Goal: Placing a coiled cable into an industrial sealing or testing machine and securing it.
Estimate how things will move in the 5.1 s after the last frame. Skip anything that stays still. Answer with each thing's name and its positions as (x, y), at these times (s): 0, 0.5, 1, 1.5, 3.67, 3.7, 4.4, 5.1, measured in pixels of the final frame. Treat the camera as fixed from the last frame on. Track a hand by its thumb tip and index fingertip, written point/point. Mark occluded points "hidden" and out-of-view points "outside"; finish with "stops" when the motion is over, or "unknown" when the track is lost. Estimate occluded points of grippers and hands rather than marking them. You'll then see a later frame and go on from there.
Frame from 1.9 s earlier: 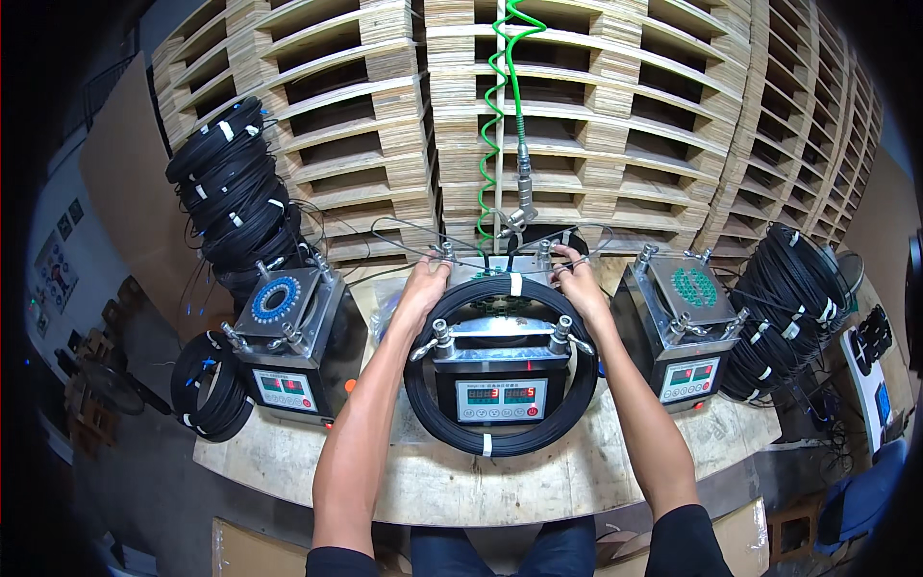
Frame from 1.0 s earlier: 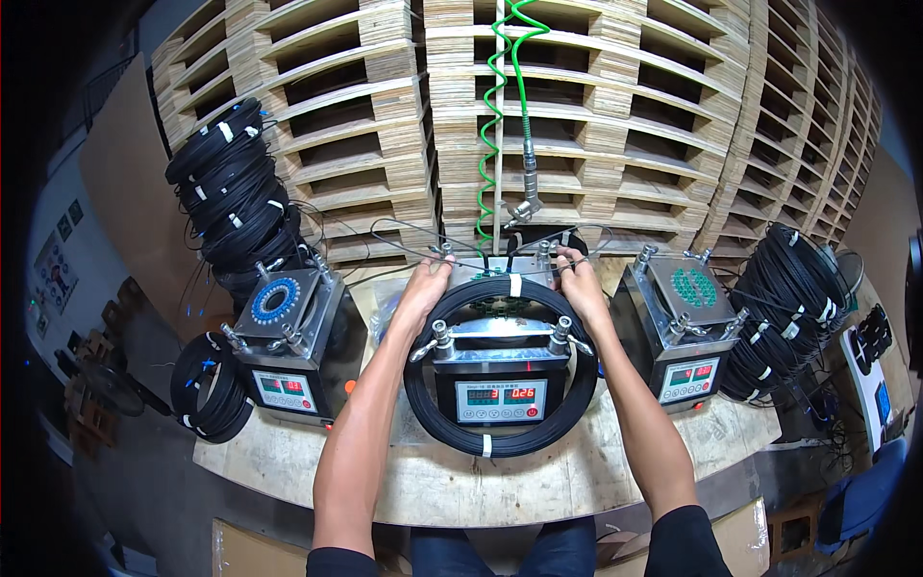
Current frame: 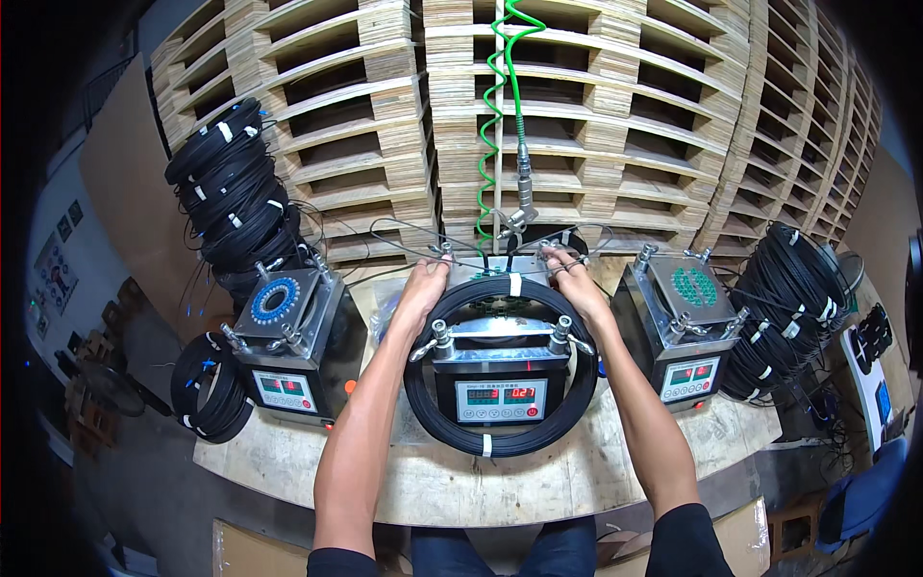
left hand: (449, 258)/(436, 263) (447, 256)/(439, 259) (440, 251)/(435, 254) (441, 255)/(426, 257) (446, 256)/(441, 263) (446, 257)/(440, 264) (453, 274)/(444, 258) (441, 284)/(432, 261)
right hand: (547, 259)/(539, 252) (562, 259)/(564, 242) (561, 255)/(563, 240) (554, 261)/(548, 244) (552, 257)/(546, 249) (553, 257)/(546, 248) (562, 259)/(558, 252) (548, 234)/(544, 247)

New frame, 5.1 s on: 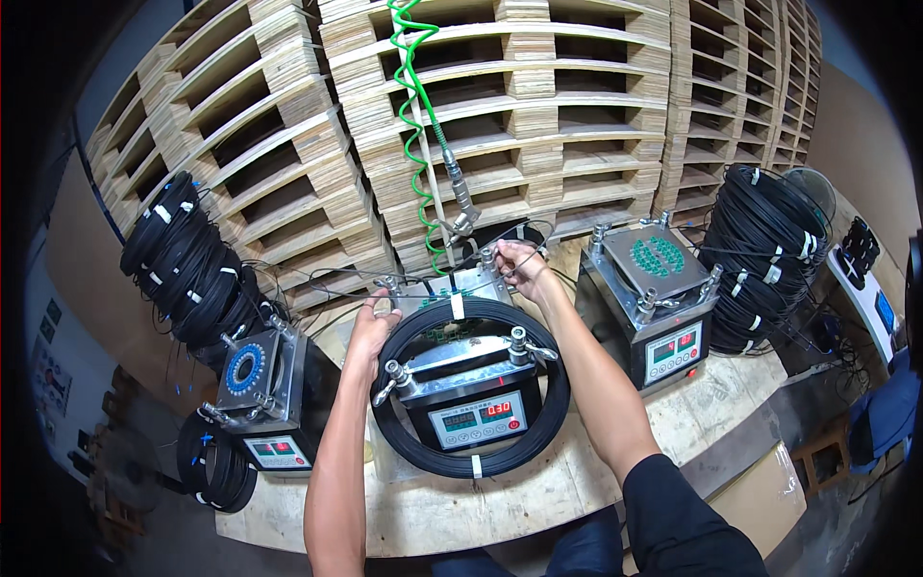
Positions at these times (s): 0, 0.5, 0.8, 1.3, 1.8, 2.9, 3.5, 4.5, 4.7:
left hand: (397, 316)/(384, 295) (394, 320)/(384, 294) (397, 314)/(385, 292) (402, 312)/(389, 291) (371, 273)/(379, 279) (391, 256)/(430, 270) (385, 370)/(382, 363) (441, 374)/(438, 379) (434, 372)/(427, 373)
right hand: (494, 239)/(493, 253) (495, 244)/(500, 242) (471, 258)/(489, 248) (476, 260)/(467, 251) (503, 280)/(492, 277) (521, 275)/(512, 280) (524, 263)/(517, 268) (522, 270)/(513, 272) (525, 271)/(515, 272)

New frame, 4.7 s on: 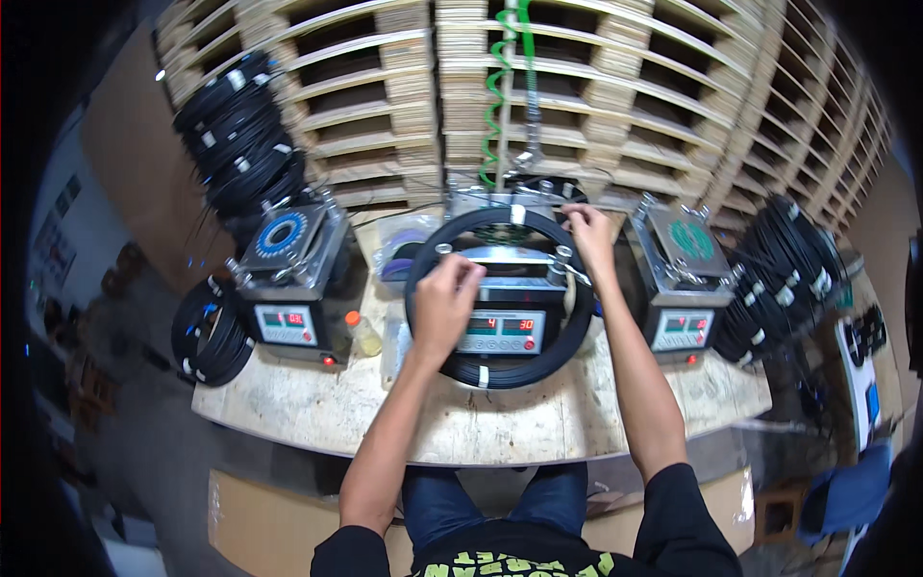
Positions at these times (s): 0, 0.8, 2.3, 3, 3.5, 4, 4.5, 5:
left hand: (473, 269)/(464, 270) (464, 264)/(429, 225) (468, 272)/(431, 234) (460, 238)/(443, 211) (481, 212)/(477, 206) (476, 208)/(475, 205) (468, 195)/(462, 191) (406, 290)/(405, 281)
right hand: (570, 212)/(561, 211) (565, 285)/(578, 275) (514, 215)/(510, 211) (521, 207)/(526, 196) (521, 215)/(528, 203) (523, 216)/(524, 203) (520, 213)/(525, 201) (595, 225)/(594, 227)

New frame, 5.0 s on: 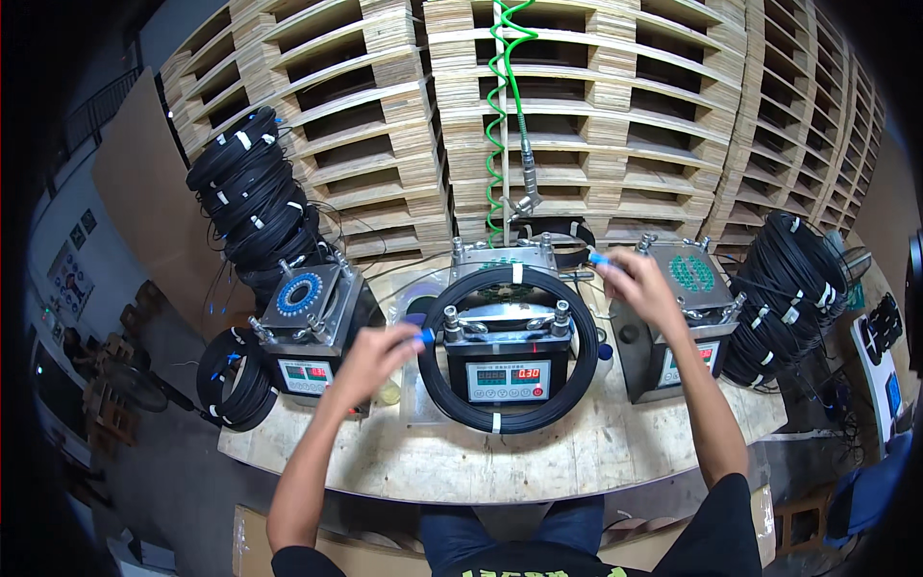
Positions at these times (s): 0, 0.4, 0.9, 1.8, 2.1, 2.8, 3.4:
black coiled cable with blue connectors: (508, 349) (507, 347) (507, 350) (507, 346) (509, 348) (512, 505) (507, 483)
left hand: (422, 347)/(421, 337) (483, 439)/(494, 428) (429, 394)/(429, 377) (445, 384)/(437, 370) (436, 394)/(427, 379) (449, 536)/(444, 525) (452, 513)/(444, 498)
right hand: (598, 276)/(598, 276) (547, 423)/(537, 416) (610, 383)/(614, 360) (578, 372)/(603, 344) (592, 375)/(619, 340) (580, 513)/(599, 486) (568, 497)/(587, 471)

